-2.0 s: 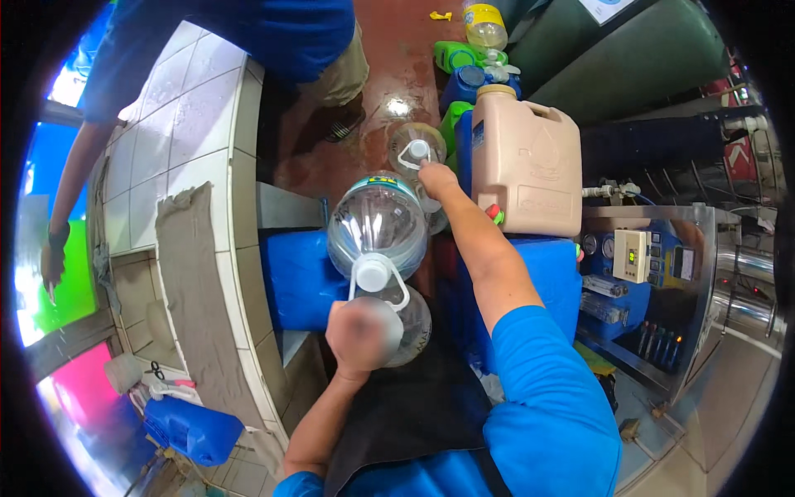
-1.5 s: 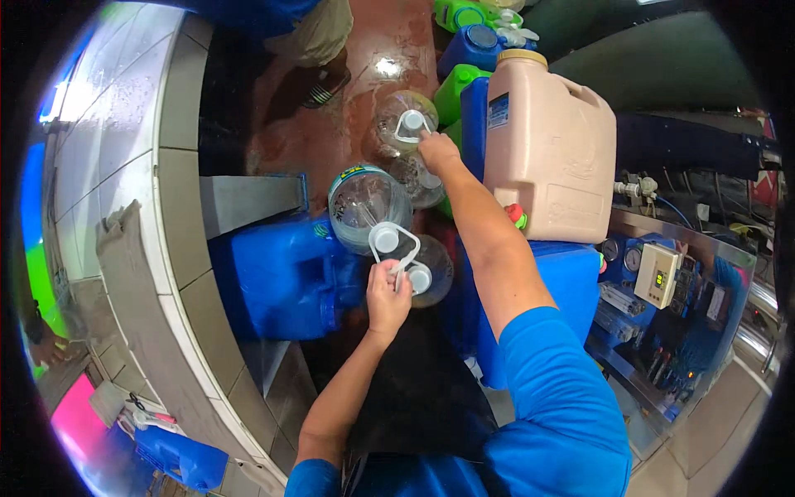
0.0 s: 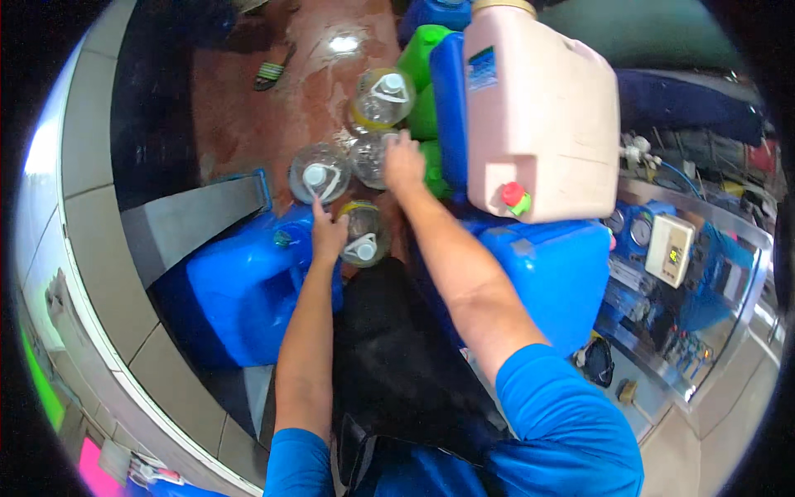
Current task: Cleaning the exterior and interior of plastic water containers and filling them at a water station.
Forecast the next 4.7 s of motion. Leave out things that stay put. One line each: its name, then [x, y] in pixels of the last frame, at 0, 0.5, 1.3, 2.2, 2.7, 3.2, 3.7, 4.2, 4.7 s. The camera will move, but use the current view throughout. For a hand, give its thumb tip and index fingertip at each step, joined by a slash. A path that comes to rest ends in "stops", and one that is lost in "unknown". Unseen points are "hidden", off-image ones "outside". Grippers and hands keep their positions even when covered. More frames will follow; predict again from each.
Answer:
large blue jerrycan with spigot: [547, 283] [547, 283] [547, 283] [509, 266] hidden hidden hidden hidden hidden
left hand: [343, 213]/[318, 191] [359, 308]/[352, 292] [344, 400]/[340, 388] [229, 465]/[223, 464] outside outside [233, 476]/[223, 472] [285, 442]/[279, 434] [320, 420]/[314, 412]
right hand: [390, 155]/[393, 144] [430, 377]/[432, 368] [523, 328]/[519, 323] [611, 408]/[624, 393] unknown

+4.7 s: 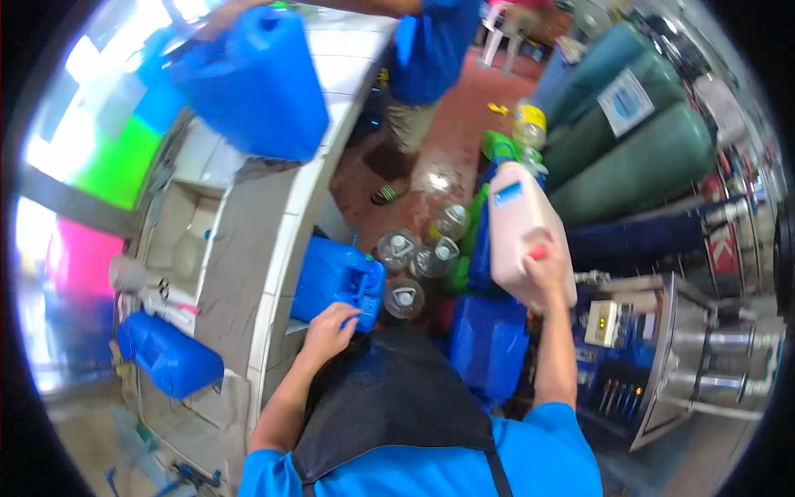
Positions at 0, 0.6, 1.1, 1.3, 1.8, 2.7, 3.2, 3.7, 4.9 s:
pink jerrycan: [528, 236] [359, 258] [184, 228] [199, 195] stops
tan screw cap: [509, 169] [509, 169] [509, 169] [509, 169] [509, 169] [509, 169] [509, 169] [509, 169] [414, 179]
left hand: [354, 322]/[357, 313] [267, 243]/[244, 205] [113, 192]/[112, 166] [117, 173]/[121, 144] [121, 156]/[123, 128] [331, 228]/[329, 201] [293, 192]/[288, 160] [273, 200]/[263, 168] [264, 197]/[252, 175]
right hand: [529, 257]/[537, 247] [536, 308]/[534, 281] [426, 253]/[424, 235] [449, 303]/[450, 300] [457, 364]/[467, 367] [428, 272]/[434, 277] [409, 221]/[414, 226] [395, 229]/[397, 232] [386, 238]/[385, 241]

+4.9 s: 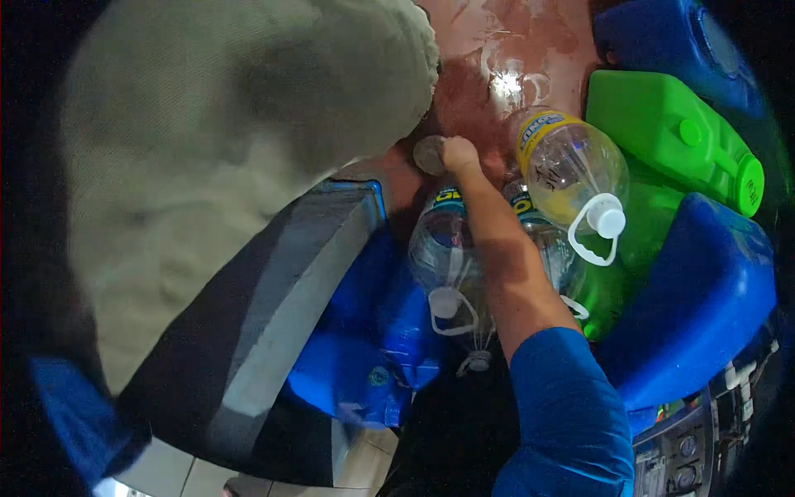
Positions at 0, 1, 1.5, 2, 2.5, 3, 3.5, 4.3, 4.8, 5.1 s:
tan screw cap: [431, 154] [436, 462] outside outside outside outside outside outside outside outside
clear plastic inner lid: hidden hidden hidden hidden hidden [288, 473] [278, 485] outside outside [286, 470]
left hand: outside [234, 444]/[182, 449] outside outside outside [285, 478]/[281, 471] [276, 487]/[269, 483] outside outside/[278, 496] [288, 476]/[277, 465]
right hand: [442, 151]/[443, 156] [479, 443]/[496, 441] outside outside outside outside outside/[267, 493] outside/[273, 493] outside outside

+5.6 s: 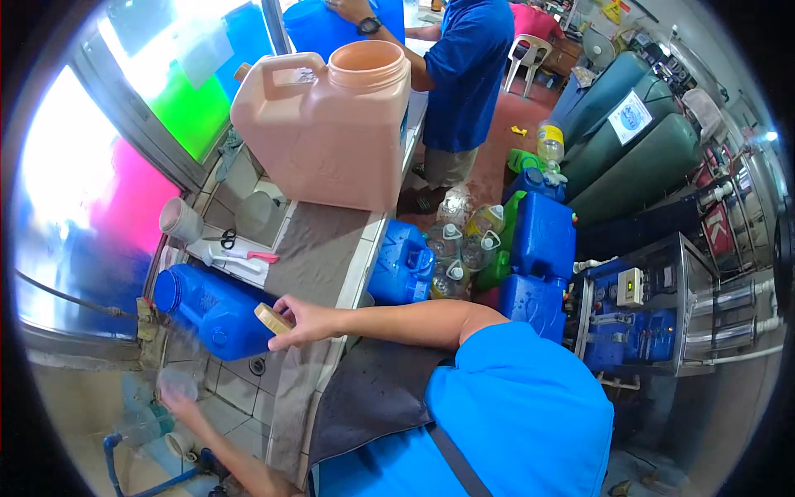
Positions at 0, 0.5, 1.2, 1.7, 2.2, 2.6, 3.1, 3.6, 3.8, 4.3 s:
tan screw cap: [273, 319] [268, 286] [359, 61] [349, 69] stops
clear plastic inner lid: [178, 385] [272, 285] hidden hidden hidden hidden hidden hidden hidden hidden
blue jerrycan with blue cap: [217, 311] [217, 311] [220, 306] [217, 342] [215, 395] [219, 380] [222, 394] [211, 376] [211, 358] [206, 369]
knife with pink handle: [251, 255] [251, 255] [251, 255] [251, 255] [251, 255] [251, 255] [254, 248] [219, 307] [206, 334] [179, 404]
left hand: [173, 388]/[159, 378] [285, 319]/[261, 293] [215, 306]/[194, 319] [201, 359]/[187, 347] [192, 392]/[180, 391] [205, 385]/[203, 395] [185, 391]/[165, 390] [178, 386]/[172, 403] [189, 390]/[188, 400] [196, 402]/[190, 401]
right hand: [274, 349]/[271, 313] [260, 298]/[258, 303] [355, 84]/[379, 41] [299, 107]/[311, 50] [193, 419]/[182, 406] [141, 422]/[157, 420] [261, 244]/[263, 239] [262, 221]/[262, 212] [212, 272]/[200, 268] [190, 380]/[187, 386]

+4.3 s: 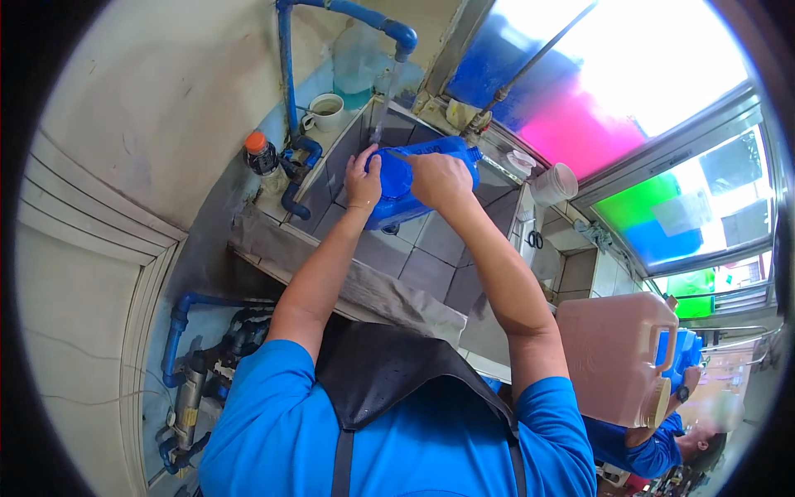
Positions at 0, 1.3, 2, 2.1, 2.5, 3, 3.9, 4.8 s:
blue jerrycan with blue cap: [416, 184] [422, 192] [427, 200] [425, 200] [423, 195] [421, 191] [415, 195] [402, 198]
knife with pink handle: [407, 158] [516, 270] stops
blue plastic seal strip: hidden hidden hidden hidden [359, 164] [446, 262] [308, 276] [260, 395]
left hand: [377, 156]/[375, 146] [393, 142]/[397, 137] [402, 162]/[402, 155] [403, 163]/[402, 156] [350, 165]/[342, 172] [441, 273]/[431, 276] [262, 328]/[257, 335] [270, 402]/[265, 404]
right hand: [425, 176]/[411, 164] [516, 272]/[522, 264] [435, 206]/[451, 183] [436, 207]/[450, 185] [438, 183]/[451, 176] [438, 174]/[453, 173] [441, 173]/[453, 166] [432, 174]/[444, 164]

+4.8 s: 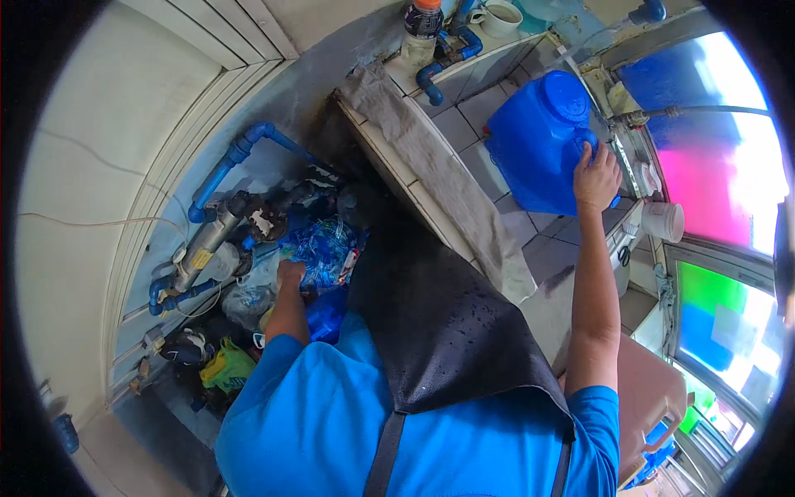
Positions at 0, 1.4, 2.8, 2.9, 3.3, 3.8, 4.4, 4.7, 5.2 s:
blue jerrycan with blue cap: [547, 145] [550, 156] [573, 160] stops
left hand: [301, 263]/[295, 263] [537, 94]/[537, 74] [546, 86]/[548, 84] [543, 91]/[543, 86] [533, 79]/[537, 70] [538, 90]/[545, 78] [534, 87]/[536, 81] [532, 95]/[526, 92] [538, 76]/[536, 75]
right hand: [587, 143]/[601, 142] [518, 121]/[560, 116] [539, 130]/[576, 121] [537, 130]/[576, 120] [540, 128]/[579, 119] [543, 127]/[581, 118] [536, 123]/[574, 114] stops

